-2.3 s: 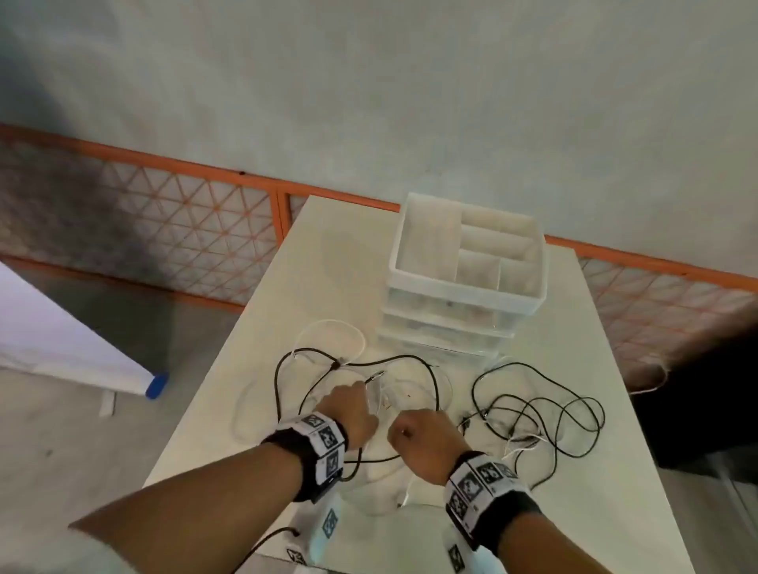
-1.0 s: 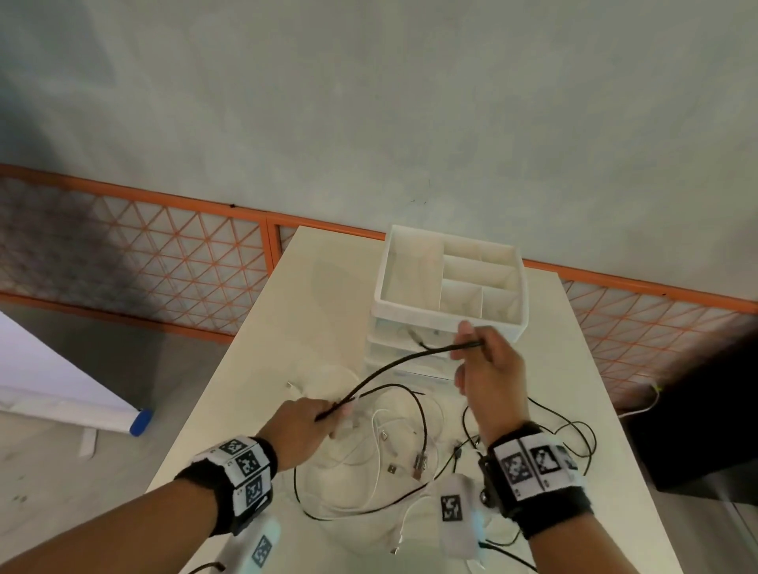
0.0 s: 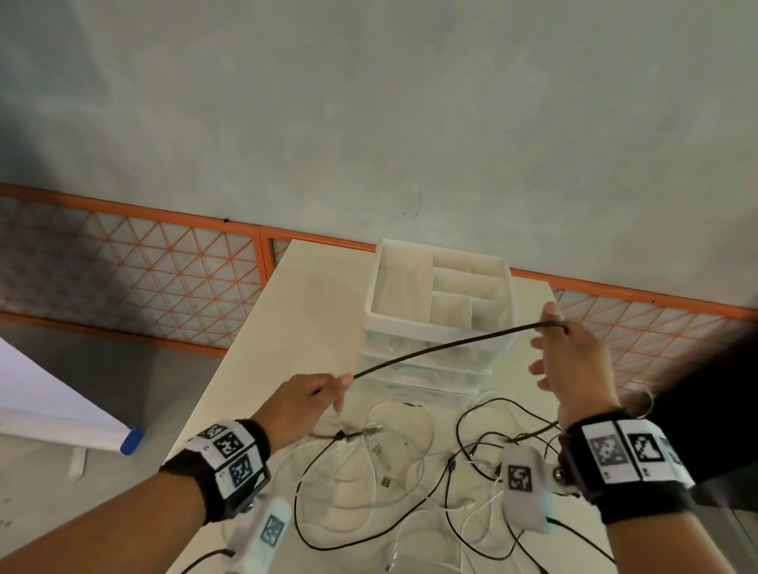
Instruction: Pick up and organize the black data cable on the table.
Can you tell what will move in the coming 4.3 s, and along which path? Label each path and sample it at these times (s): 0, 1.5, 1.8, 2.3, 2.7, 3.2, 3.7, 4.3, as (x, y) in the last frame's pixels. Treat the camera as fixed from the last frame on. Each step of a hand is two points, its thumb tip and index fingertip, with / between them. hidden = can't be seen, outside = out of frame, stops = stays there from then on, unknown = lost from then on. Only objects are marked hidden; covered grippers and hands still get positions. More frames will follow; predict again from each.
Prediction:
bunch of black data cables: (450, 344) (416, 426) (400, 352) (386, 407) (408, 335) (407, 409) (417, 415) (431, 357)
white data cable: (367, 462) (367, 462) (382, 430) (323, 430) (358, 409) (432, 365) (497, 342) (430, 378)
left hand: (350, 374)/(337, 413) (364, 404)/(364, 425) (369, 359)/(379, 378) (317, 360)/(329, 375) (379, 334)/(396, 349) (344, 341)/(358, 353) (344, 355)/(359, 362) (416, 359)/(431, 370)
right hand: (552, 299)/(531, 328) (418, 495)/(423, 485) (389, 380)/(379, 394) (553, 342)/(547, 336) (403, 346)/(397, 338) (547, 329)/(531, 349) (597, 299)/(580, 287) (445, 365)/(447, 372)

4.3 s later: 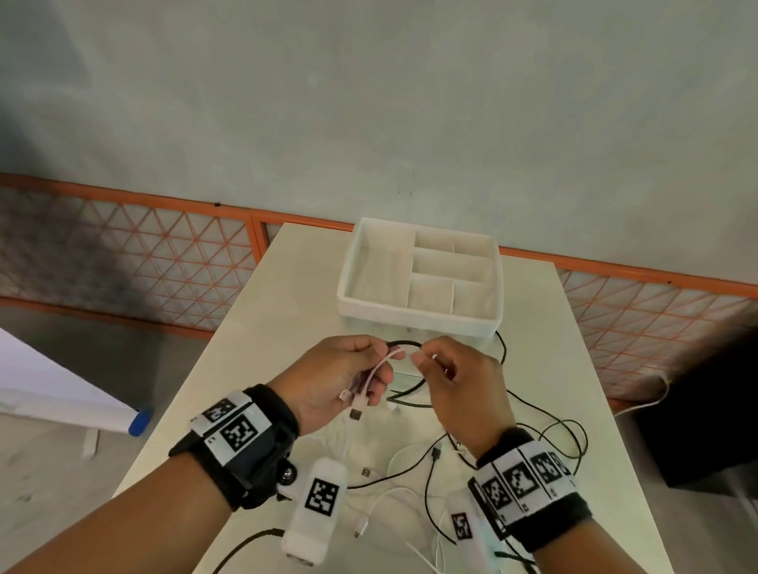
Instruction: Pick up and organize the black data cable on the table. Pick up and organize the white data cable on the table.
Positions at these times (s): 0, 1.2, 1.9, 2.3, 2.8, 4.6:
bunch of black data cables: (406, 344) (433, 408) (420, 351) (426, 315) (431, 360) (457, 349)
white data cable: (377, 369) (390, 398) (406, 401) (415, 392) (429, 376) (468, 356)
left hand: (384, 347)/(401, 358) (363, 389)/(337, 410) (380, 360)/(384, 381) (358, 333)/(329, 355) (352, 317)/(345, 350) (372, 395)/(348, 414)
right hand: (418, 353)/(419, 360) (443, 522)/(446, 521) (448, 346)/(450, 361) (542, 352)/(530, 365) (508, 376)/(518, 339) (568, 263)/(547, 292)

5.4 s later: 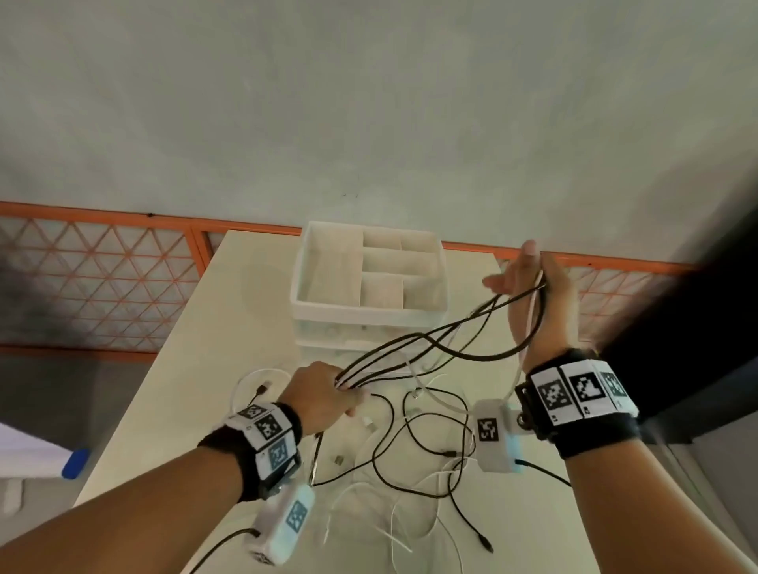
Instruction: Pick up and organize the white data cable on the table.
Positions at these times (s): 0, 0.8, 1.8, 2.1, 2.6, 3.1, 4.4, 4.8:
bunch of black data cables: (438, 337) (417, 290) (424, 308) (399, 387) (378, 369) (365, 380) (376, 347) (384, 341)
white data cable: (450, 349) (462, 340) (455, 318) (433, 383) (360, 519) stops
left hand: (368, 388)/(352, 408) (331, 318)/(306, 360) (350, 344)/(332, 370) (350, 340)/(318, 370) (350, 398)/(322, 436) (325, 349)/(315, 380) (370, 308)/(364, 341) (322, 354)/(321, 384)
right hand: (535, 238)/(512, 270) (500, 192)/(478, 209) (482, 257)/(484, 250) (484, 347)/(480, 326) (407, 369)/(408, 359) (404, 409)/(398, 414) (392, 353)/(383, 338) (480, 258)/(474, 279)

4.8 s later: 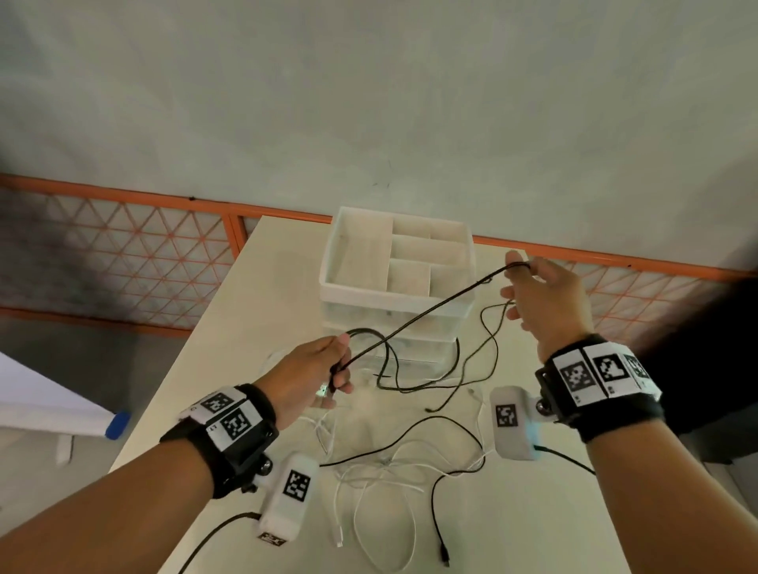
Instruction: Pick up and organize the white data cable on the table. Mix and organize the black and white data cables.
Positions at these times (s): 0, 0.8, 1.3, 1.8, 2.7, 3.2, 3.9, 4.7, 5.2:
bunch of black data cables: (409, 325) (403, 357) (411, 379) (393, 379) (392, 351) (425, 359) (428, 322) (414, 346) (392, 356)
left hand: (348, 335)/(345, 363) (394, 327)/(396, 366) (335, 397)/(327, 420) (354, 360)/(330, 385) (330, 317)/(327, 337) (408, 311)/(421, 316) (393, 280)/(413, 295) (357, 332)/(360, 354) (377, 341)/(388, 358)
right hand: (511, 248)/(503, 269) (387, 382)/(385, 346) (456, 363)/(458, 335) (387, 451)/(376, 436) (495, 260)/(484, 254) (431, 243)/(402, 250) (496, 201)/(440, 236) (546, 211)/(526, 207) (400, 370)/(397, 338)

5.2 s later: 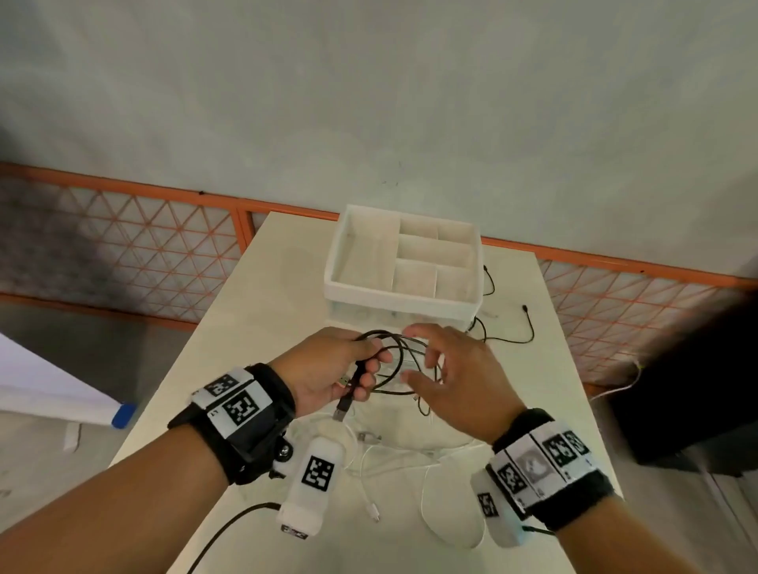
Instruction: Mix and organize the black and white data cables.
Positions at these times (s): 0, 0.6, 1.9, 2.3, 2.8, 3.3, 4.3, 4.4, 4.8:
bunch of black data cables: (394, 359) (383, 356) (414, 345) (406, 336) (411, 315) (395, 364) (394, 379) (395, 367) (408, 373)
white data cable: (420, 462) (420, 462) (420, 462) (420, 462) (454, 413) (490, 373) (317, 323) (342, 321) (364, 323)
left hand: (380, 342)/(390, 360) (376, 349)/(373, 380) (365, 381)/(340, 416) (350, 352)/(346, 376) (326, 263)/(320, 303) (325, 323)/(320, 345) (343, 335)/(338, 353) (350, 318)/(343, 336) (371, 329)/(364, 351)
right hand: (403, 372)/(400, 340) (377, 382)/(372, 331) (465, 330)/(466, 328) (483, 375)/(479, 365) (462, 442)/(465, 444) (498, 271)/(494, 264) (519, 288)/(518, 256) (488, 326)/(495, 272) (464, 274)/(455, 277)

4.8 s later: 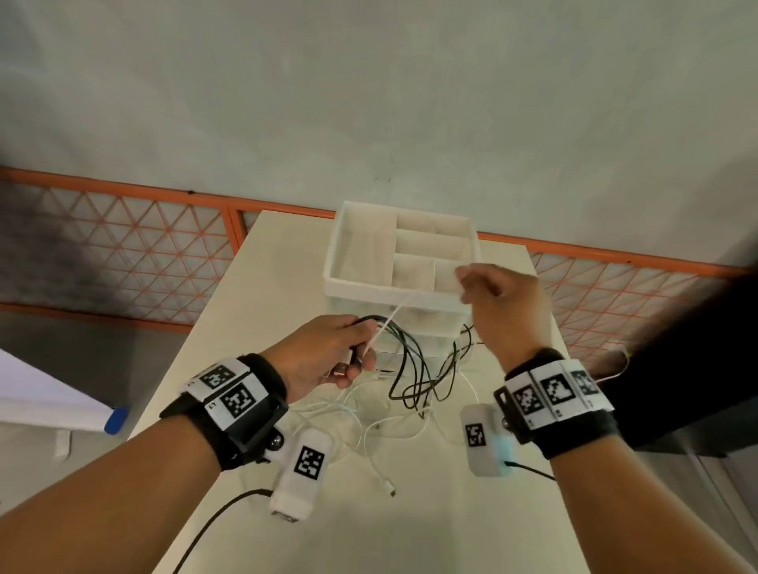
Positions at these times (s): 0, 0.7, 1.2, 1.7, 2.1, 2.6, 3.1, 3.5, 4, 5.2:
bunch of black data cables: (412, 365) (406, 385) (401, 355) (421, 336) (404, 366) (395, 378) (388, 364) (402, 349) (397, 354) (402, 358)
white data cable: (403, 305) (431, 311) (412, 321) (429, 341) (388, 350) (388, 365) (384, 354) (406, 335) (395, 342) (428, 302)
left hand: (374, 323)/(368, 345) (358, 357)/(355, 378) (370, 318)/(359, 335) (372, 377)/(336, 392) (343, 362)/(338, 386) (342, 387)/(341, 402) (331, 356)/(331, 377) (354, 329)/(355, 349) (340, 338)/(341, 358) (353, 328)/(338, 343)
right hand: (465, 266)/(455, 270) (513, 239)/(515, 249) (474, 360)/(474, 312) (490, 304)/(492, 305) (423, 456)/(404, 438) (396, 447)/(382, 422) (425, 342)/(420, 355) (412, 425)/(397, 419) (421, 409)/(406, 412) (508, 311)/(504, 332)

